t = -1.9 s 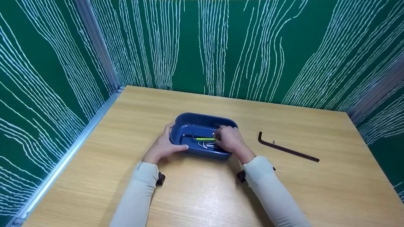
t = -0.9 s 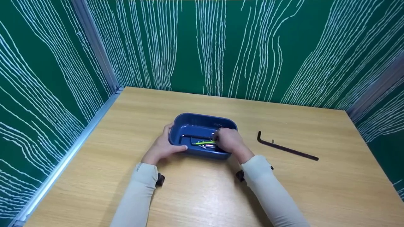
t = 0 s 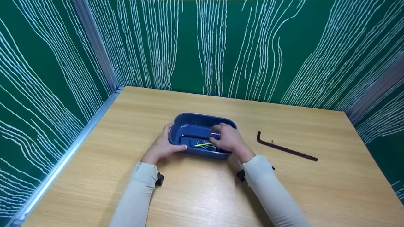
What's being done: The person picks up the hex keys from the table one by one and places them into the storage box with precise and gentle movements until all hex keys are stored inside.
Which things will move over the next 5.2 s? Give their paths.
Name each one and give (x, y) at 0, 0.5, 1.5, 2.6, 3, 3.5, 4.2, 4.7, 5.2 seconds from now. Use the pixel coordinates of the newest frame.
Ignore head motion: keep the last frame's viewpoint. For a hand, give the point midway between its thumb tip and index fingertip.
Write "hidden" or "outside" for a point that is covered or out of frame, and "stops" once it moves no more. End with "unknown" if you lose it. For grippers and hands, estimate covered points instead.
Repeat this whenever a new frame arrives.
right hand: (218, 133) (225, 129) (253, 133) (273, 142) (275, 144) (279, 147) (285, 150) stops

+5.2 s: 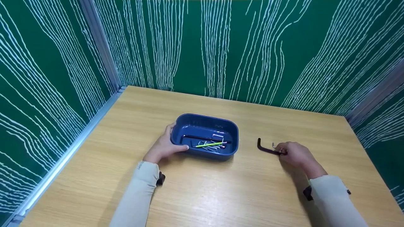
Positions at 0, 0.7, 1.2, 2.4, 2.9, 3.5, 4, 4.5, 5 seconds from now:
large black hex key: (283, 154) (284, 153) (282, 150) (274, 140) (268, 136) (261, 133) (254, 131) (246, 130) (237, 129)
right hand: (287, 153) (286, 151) (283, 149) (276, 139) (270, 136) (263, 132) (255, 131) (248, 129) (238, 128)

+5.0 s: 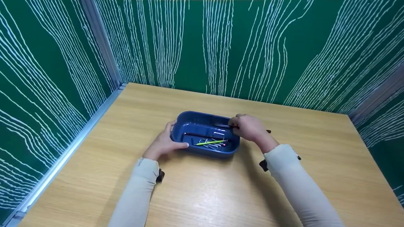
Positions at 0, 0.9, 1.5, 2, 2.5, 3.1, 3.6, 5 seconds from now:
large black hex key: (239, 127) (219, 127) (212, 130) (208, 133) (206, 136) stops
right hand: (239, 127) (222, 126) (213, 129) (207, 132) (206, 135) (206, 136) (205, 134) (220, 124)

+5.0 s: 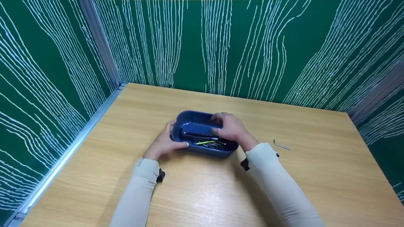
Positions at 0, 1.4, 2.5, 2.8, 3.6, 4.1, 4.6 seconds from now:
right hand: (220, 123) (260, 125) (283, 143) (285, 145) (286, 146) (286, 146) (282, 141)

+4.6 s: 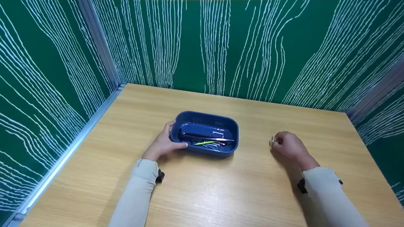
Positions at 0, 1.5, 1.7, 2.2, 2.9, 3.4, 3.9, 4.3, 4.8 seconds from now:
small silver hex key: (275, 142) (260, 133) (257, 131) (248, 129) (237, 127) (227, 128) (219, 132) (214, 135) (211, 138)
right hand: (281, 142) (268, 133) (265, 131) (255, 129) (244, 128) (235, 128) (227, 132) (221, 135) (219, 136)

